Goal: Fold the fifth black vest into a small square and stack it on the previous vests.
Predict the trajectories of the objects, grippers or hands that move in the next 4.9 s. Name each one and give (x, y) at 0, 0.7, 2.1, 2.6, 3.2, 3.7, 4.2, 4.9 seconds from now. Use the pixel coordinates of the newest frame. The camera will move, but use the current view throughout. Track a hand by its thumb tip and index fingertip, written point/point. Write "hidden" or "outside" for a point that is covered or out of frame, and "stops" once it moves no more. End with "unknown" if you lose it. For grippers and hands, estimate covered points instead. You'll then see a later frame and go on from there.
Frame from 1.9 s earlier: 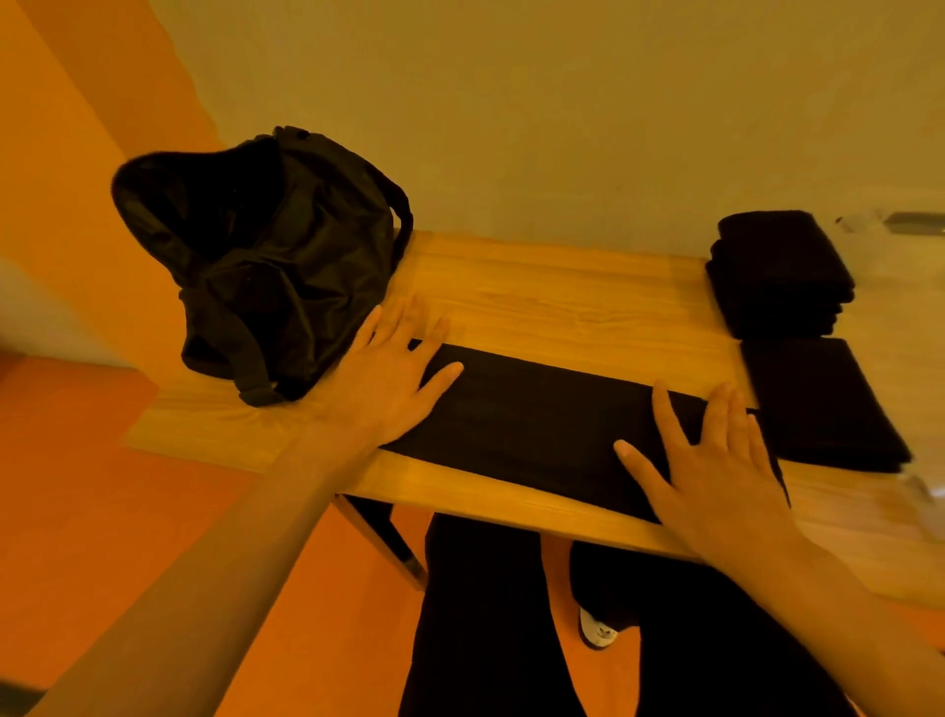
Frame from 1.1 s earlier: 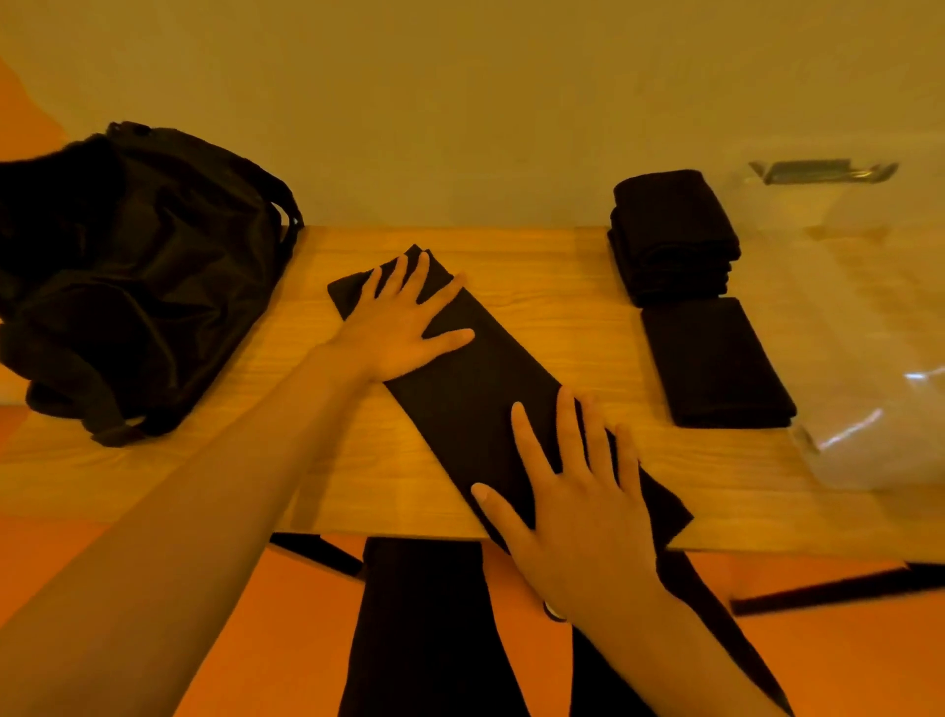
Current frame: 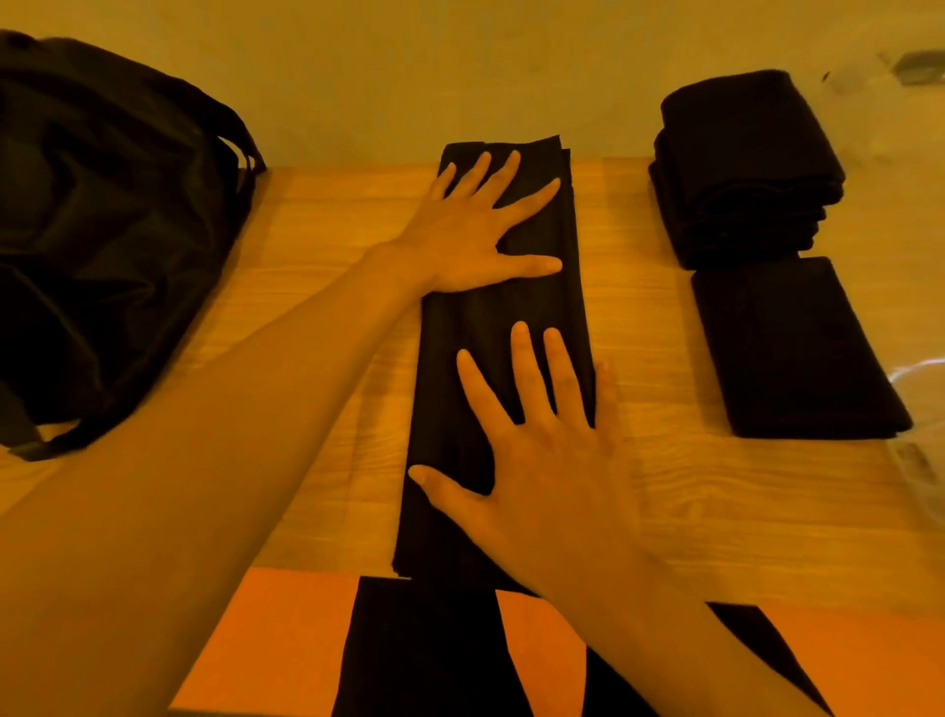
black vest: (499, 340) (498, 377) (502, 359) (508, 339) (501, 344) (499, 369) (495, 378) (497, 396)
left hand: (557, 259)/(551, 181) (443, 602)/(467, 519) (433, 324)/(436, 332) (448, 352)/(450, 304) (440, 427)/(412, 386) (417, 474)/(394, 451) (408, 457)/(393, 453) (413, 472)/(401, 473)
right hand: (416, 461)/(469, 351) (572, 604)/(539, 518) (566, 314)/(579, 367) (565, 297)/(572, 326) (578, 437)/(597, 452) (587, 461)/(595, 476) (578, 451)/(585, 467) (576, 473)/(589, 503)

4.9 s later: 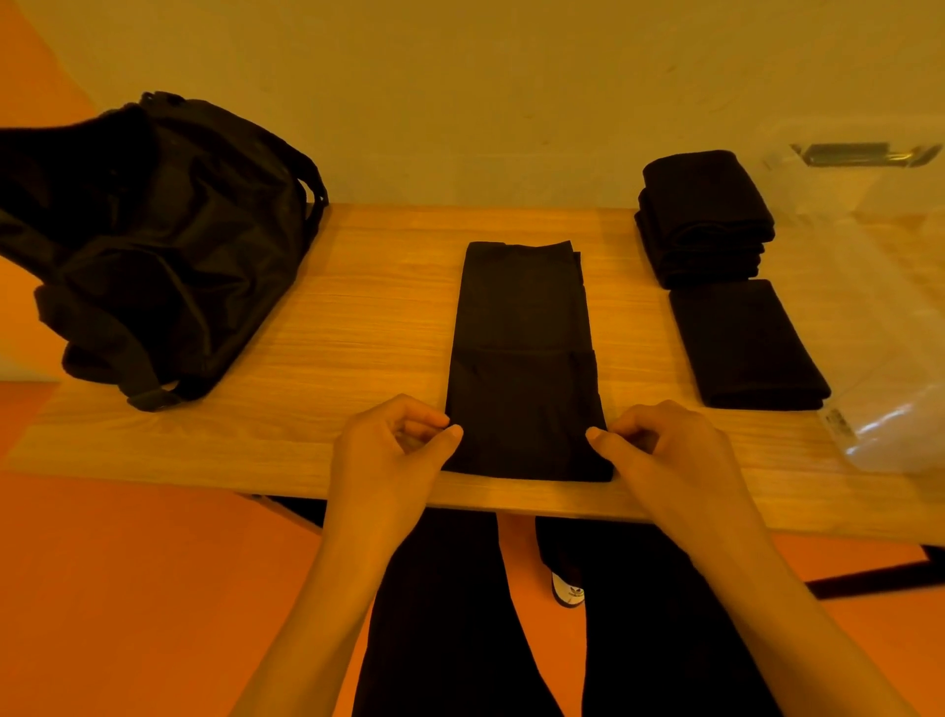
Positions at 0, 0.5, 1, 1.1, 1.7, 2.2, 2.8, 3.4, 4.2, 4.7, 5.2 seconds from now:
black vest: (526, 364) (525, 369) (524, 371) (524, 371) (525, 361) (528, 379) (529, 390) (530, 390) (524, 391) (525, 403) (524, 400)
left hand: (458, 422)/(450, 421) (454, 435)/(444, 425) (452, 449)/(446, 438) (451, 448)/(445, 437) (531, 417)/(502, 353) (502, 263)/(483, 253) (497, 247)/(459, 250) (494, 247)/(482, 233) (480, 319)/(496, 250) (467, 355)/(488, 333) (496, 275)/(531, 243)
right hand: (585, 426)/(595, 447) (583, 446)/(600, 470) (581, 457)/(607, 484) (581, 457)/(606, 485) (538, 411)/(557, 348) (557, 246)/(574, 275) (546, 250)/(582, 258) (554, 254)/(561, 250) (574, 320)/(568, 270) (594, 365)/(571, 337) (599, 294)/(588, 266)

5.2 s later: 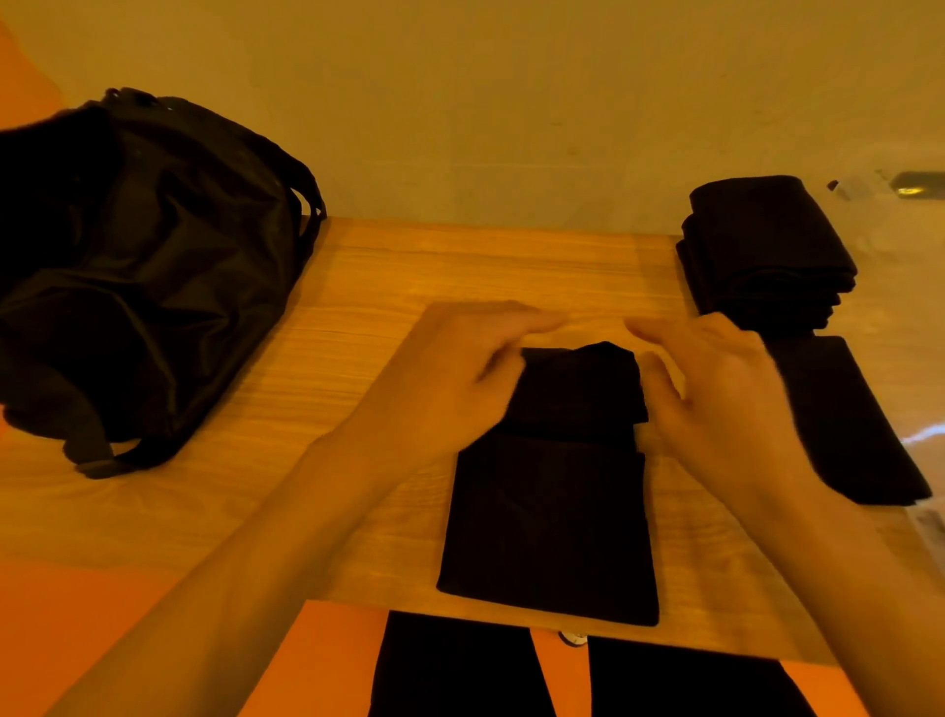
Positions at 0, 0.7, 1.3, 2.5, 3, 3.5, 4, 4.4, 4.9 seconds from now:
black vest: (552, 485) (547, 488) (551, 486) (553, 484) (567, 548) (582, 477) (567, 452) (567, 457) (562, 461)
left hand: (524, 335)/(568, 296) (616, 383)/(624, 317) (626, 407)/(645, 350) (491, 620)/(506, 534) (493, 630)/(522, 607) (514, 412)/(530, 393) (511, 401)/(519, 381) (485, 394)/(481, 373) (556, 449)/(528, 370)
right hand: (646, 356)/(631, 317) (637, 401)/(685, 347) (618, 431)/(662, 370) (589, 646)/(579, 556) (663, 694)/(630, 635) (675, 443)/(645, 413) (624, 402)/(617, 394) (615, 398)/(603, 382) (583, 434)/(571, 366)

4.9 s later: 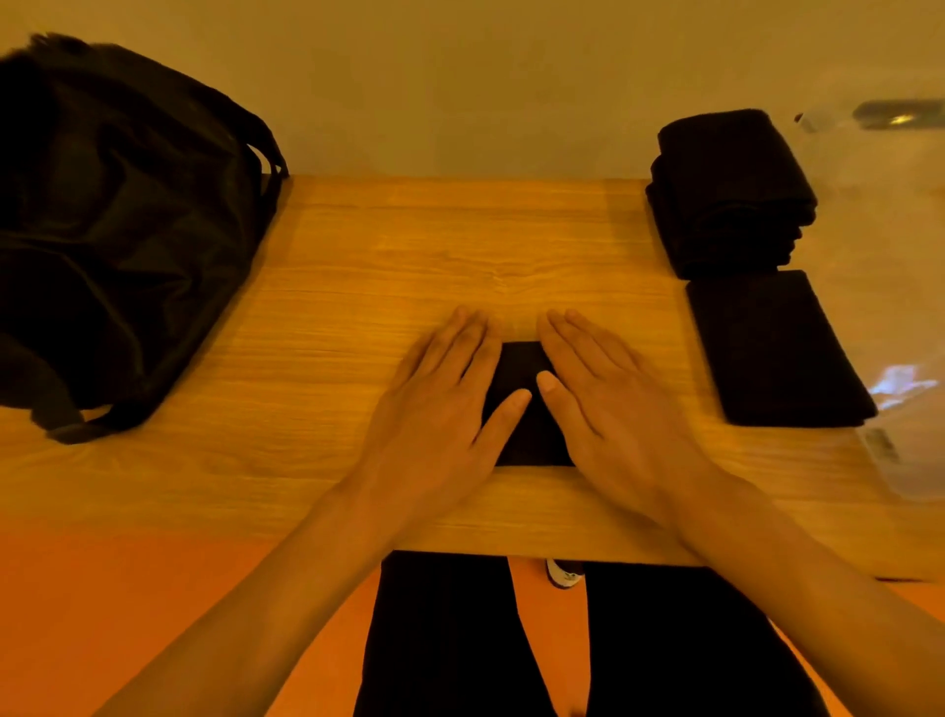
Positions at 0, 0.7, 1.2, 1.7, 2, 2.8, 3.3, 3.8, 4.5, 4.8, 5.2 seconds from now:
black vest: (532, 402) (544, 411) (523, 433) (529, 425) (537, 430) (536, 417) (547, 411) (668, 417) (834, 334) (845, 335) (885, 351)
left hand: (524, 389)/(497, 317) (521, 400)/(478, 314) (493, 429)/(488, 335) (456, 415)/(446, 391) (425, 388)/(423, 372) (499, 355)/(463, 349) (487, 357)/(483, 328) (591, 316)/(594, 301) (804, 234)/(785, 222) (829, 226)/(794, 235) (752, 263)/(695, 268)
right hand: (548, 372)/(539, 311) (571, 378)/(581, 309) (527, 382)/(536, 307) (546, 385)/(556, 314) (548, 384)/(555, 305) (551, 369)/(567, 334) (576, 368)/(585, 365) (728, 364)/(727, 353) (819, 379)/(869, 380) (823, 394)/(902, 380) (790, 462)/(842, 396)

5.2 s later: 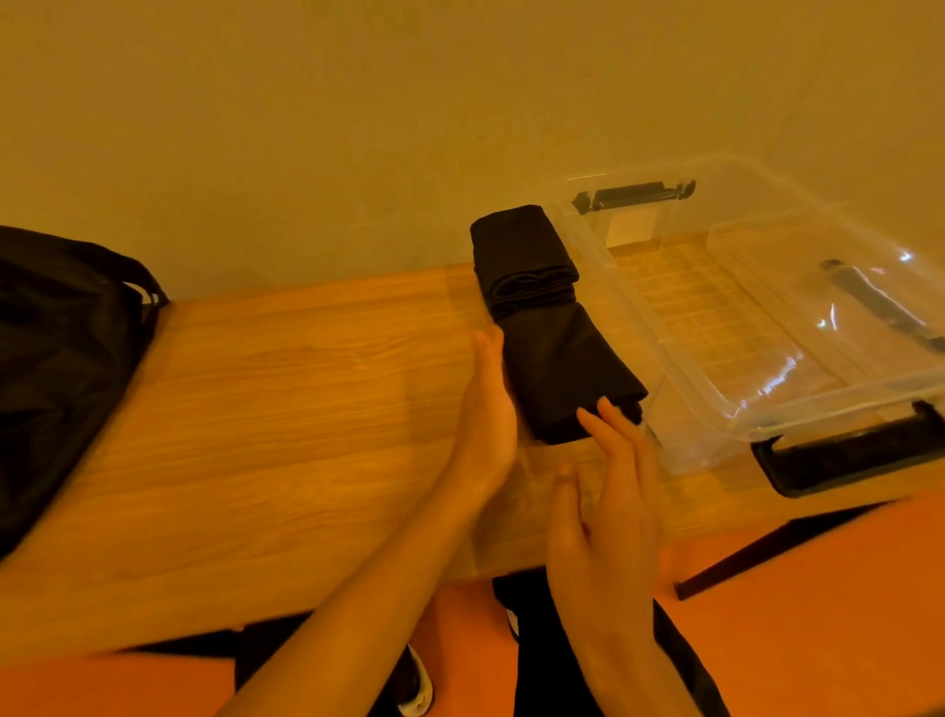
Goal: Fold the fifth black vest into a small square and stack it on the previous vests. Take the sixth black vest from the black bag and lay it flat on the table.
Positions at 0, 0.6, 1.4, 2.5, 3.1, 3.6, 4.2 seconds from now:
left hand: (489, 323)/(502, 326) (534, 331)/(510, 316) (540, 330)/(504, 300) (98, 554)/(89, 496) outside outside outside
right hand: (563, 463)/(578, 406) (573, 392)/(579, 361) (561, 400)/(579, 367) (13, 373)/(87, 295) outside outside outside

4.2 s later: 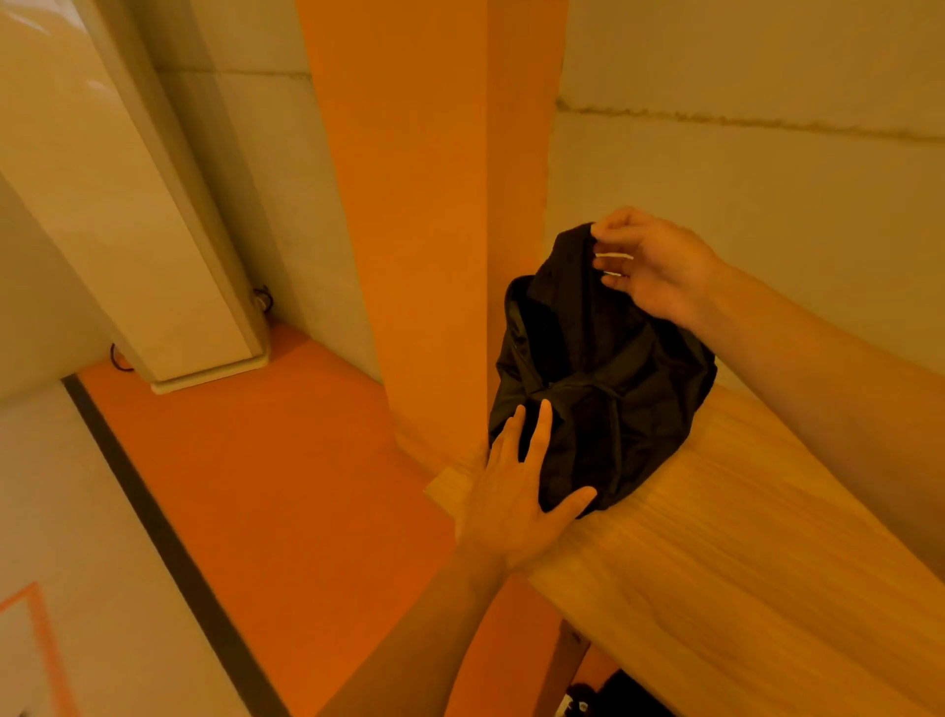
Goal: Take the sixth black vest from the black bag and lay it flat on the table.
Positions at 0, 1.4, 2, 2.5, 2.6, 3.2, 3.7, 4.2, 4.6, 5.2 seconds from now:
black vest: (579, 288) outside outside outside outside outside outside outside outside outside
left hand: (595, 485)/(545, 400) outside (776, 593)/(784, 574) outside outside (710, 590)/(721, 598) (665, 607)/(667, 566) (748, 600)/(727, 568) (716, 570)/(734, 562) (828, 496)/(819, 499)
right hand: (590, 233)/(605, 232) outside outside outside outside outside outside (898, 636)/(927, 654) outside outside

